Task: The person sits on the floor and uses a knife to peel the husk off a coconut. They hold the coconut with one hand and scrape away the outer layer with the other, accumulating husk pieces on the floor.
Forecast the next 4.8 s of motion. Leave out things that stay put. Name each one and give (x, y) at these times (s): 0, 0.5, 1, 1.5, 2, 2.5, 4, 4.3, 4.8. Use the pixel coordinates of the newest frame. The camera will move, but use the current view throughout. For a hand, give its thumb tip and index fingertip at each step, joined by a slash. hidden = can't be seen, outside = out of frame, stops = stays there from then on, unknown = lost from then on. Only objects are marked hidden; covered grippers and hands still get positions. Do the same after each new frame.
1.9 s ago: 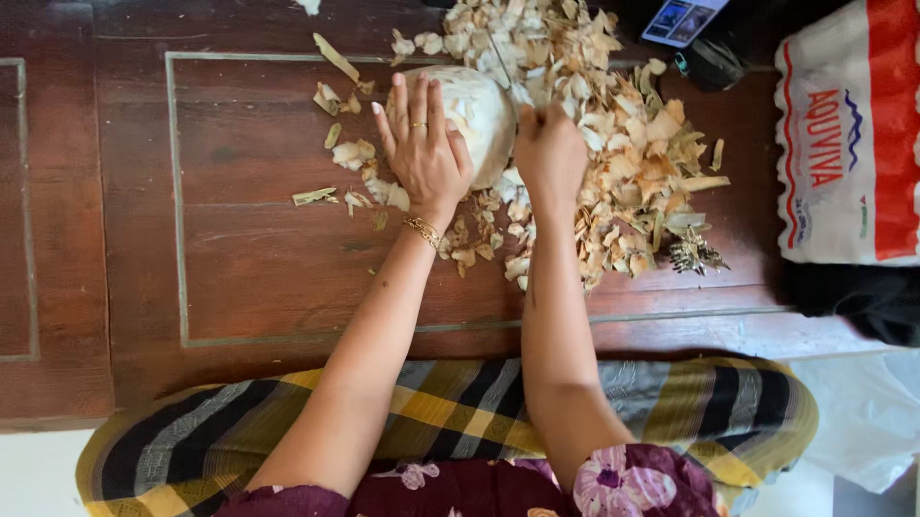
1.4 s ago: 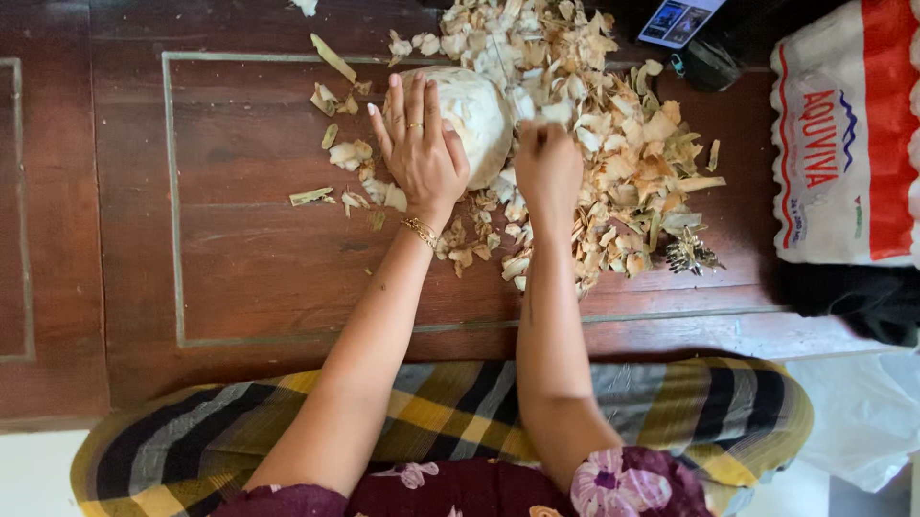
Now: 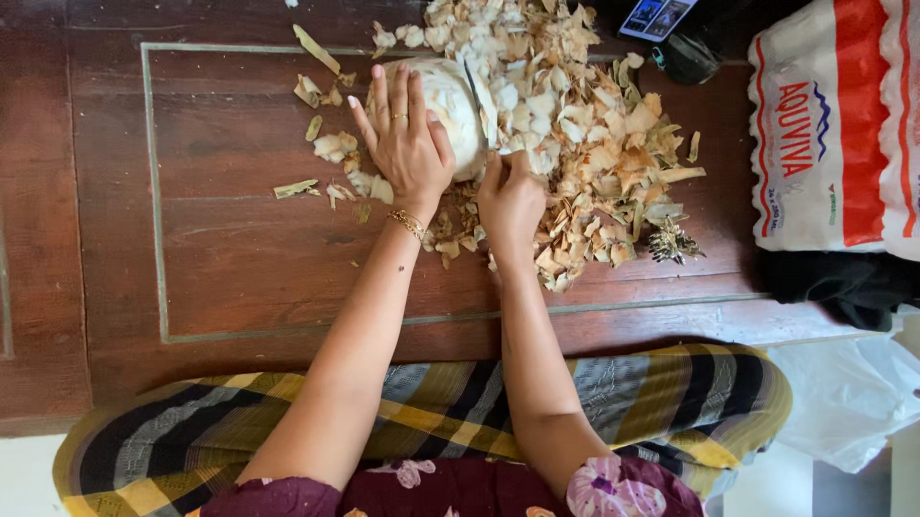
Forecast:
dark-bladed knife: (482, 115) (485, 103) (492, 100) (501, 94) (497, 92) (479, 107) (489, 122) (487, 122) (470, 118)
left hand: (429, 112)/(412, 72) (431, 113)/(412, 72) (426, 109)/(411, 70) (447, 107)/(426, 65) (463, 128)/(444, 66) (429, 112)/(417, 87) (429, 119)/(416, 92) (422, 115)/(407, 89) (424, 110)/(406, 81)
right hand: (498, 153)/(499, 169) (497, 138)/(502, 156) (501, 122)/(510, 135) (511, 126)/(510, 138) (508, 121)/(509, 138) (499, 140)/(501, 145) (499, 146)/(501, 156) (500, 142)/(503, 153) (491, 153)/(493, 165)

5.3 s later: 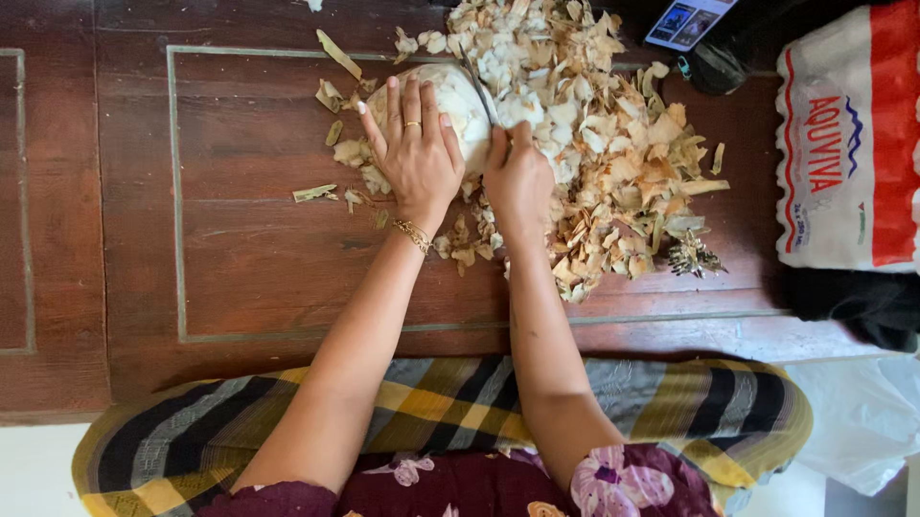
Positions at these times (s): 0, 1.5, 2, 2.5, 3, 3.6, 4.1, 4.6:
dark-bladed knife: (484, 101) (508, 120) (475, 118) (470, 106) (487, 77) (477, 116) (502, 118) (505, 121)
right hand: (501, 126)/(509, 139) (527, 144)/(525, 159) (501, 147)/(506, 159) (487, 129)/(500, 145) (510, 95)/(516, 111) (500, 157)/(503, 169) (514, 138)/(516, 152) (518, 143)/(524, 155)

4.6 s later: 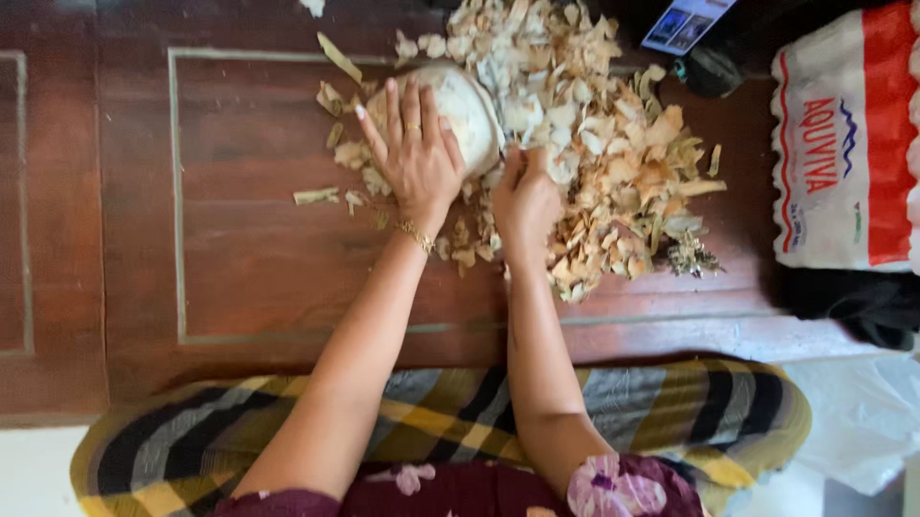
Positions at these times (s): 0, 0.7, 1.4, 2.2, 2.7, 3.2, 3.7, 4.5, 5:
dark-bladed knife: (502, 128) (483, 123) (498, 122) (498, 130) (465, 123) (471, 122) (497, 106) (496, 120) (495, 128)
right hand: (515, 149)/(521, 161) (496, 160)/(501, 171) (507, 141)/(508, 151) (508, 157)/(507, 170) (488, 156)/(494, 171) (487, 155)/(495, 166) (511, 134)/(520, 146) (507, 136)/(513, 153) (506, 150)/(506, 164)

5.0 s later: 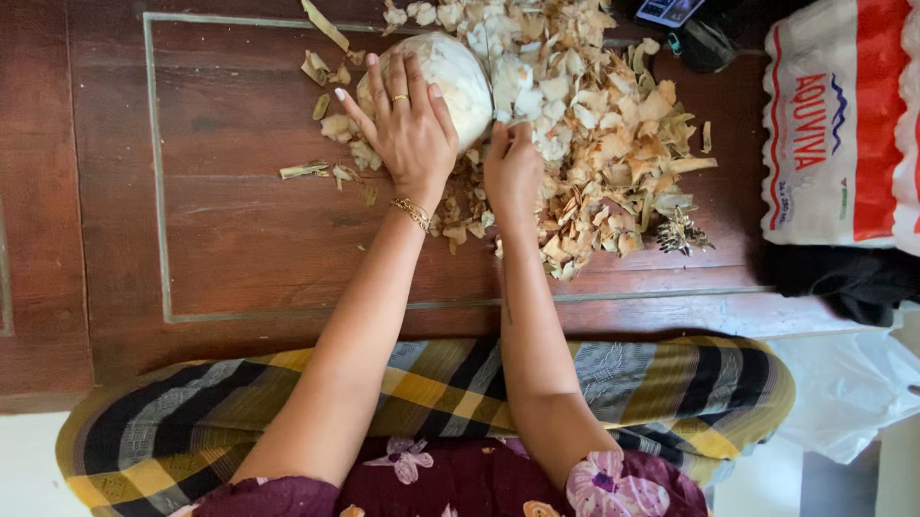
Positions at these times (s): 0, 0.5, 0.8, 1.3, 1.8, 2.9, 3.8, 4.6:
dark-bladed knife: (493, 101) (494, 101) (504, 99) (451, 98) (446, 72) (468, 88) (490, 62) (492, 74)
right hand: (503, 124)/(503, 140) (504, 125)/(512, 126) (513, 130)/(507, 143) (470, 132)/(483, 152) (468, 104)/(482, 123) (483, 125)/(496, 136) (509, 84)/(517, 105) (504, 107)/(506, 130)

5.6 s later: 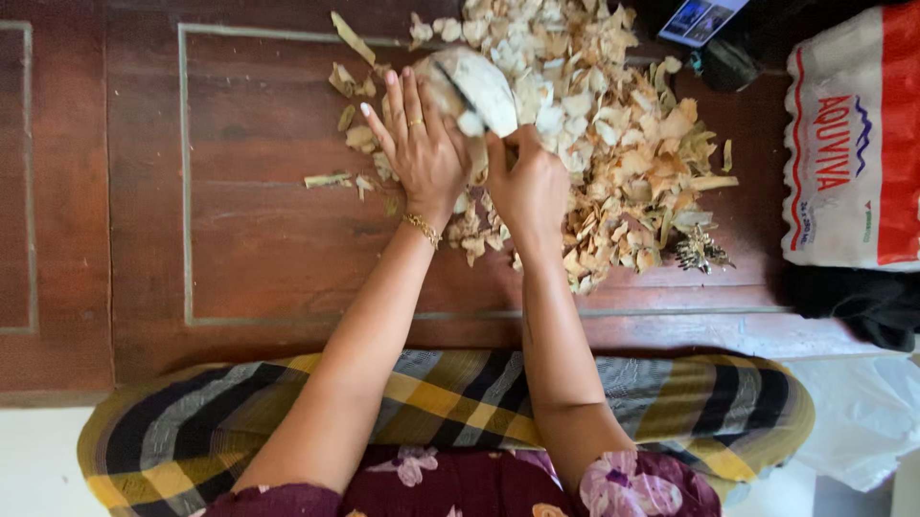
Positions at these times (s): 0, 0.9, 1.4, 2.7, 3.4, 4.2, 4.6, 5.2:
dark-bladed knife: (473, 109) (463, 118) (458, 112) (499, 73) (489, 95) (506, 104) (510, 107) (511, 132)
right hand: (494, 134)/(511, 150) (487, 151)/(499, 166) (480, 141)/(495, 155) (509, 111)/(519, 129) (503, 129)/(513, 146) (514, 140)/(515, 157) (516, 133)/(520, 144) (517, 160)/(519, 175)

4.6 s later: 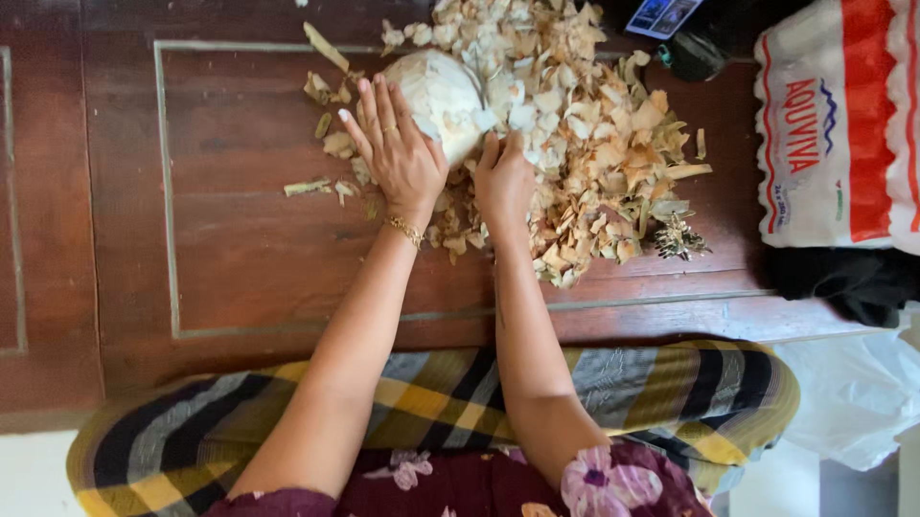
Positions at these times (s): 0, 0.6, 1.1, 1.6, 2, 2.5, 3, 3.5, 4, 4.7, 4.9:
dark-bladed knife: (486, 106) (489, 131) (498, 110) (454, 132) (449, 131) (435, 95) (420, 106) (431, 87) (425, 68) (443, 102) (450, 74)
left hand: (418, 130)/(388, 86) (415, 127)/(385, 84) (458, 112)/(384, 78) (406, 106)/(381, 75) (399, 114)/(374, 81) (402, 127)/(374, 89) stops
right hand: (493, 132)/(499, 143) (497, 159)/(500, 173) (509, 139)/(501, 157) (472, 162)/(476, 175) (469, 160)/(474, 166) (450, 114)/(469, 132) (440, 129)/(462, 144) (452, 107)/(472, 123) (443, 85)/(465, 96) (471, 128)/(483, 146) (466, 99)/(484, 116)

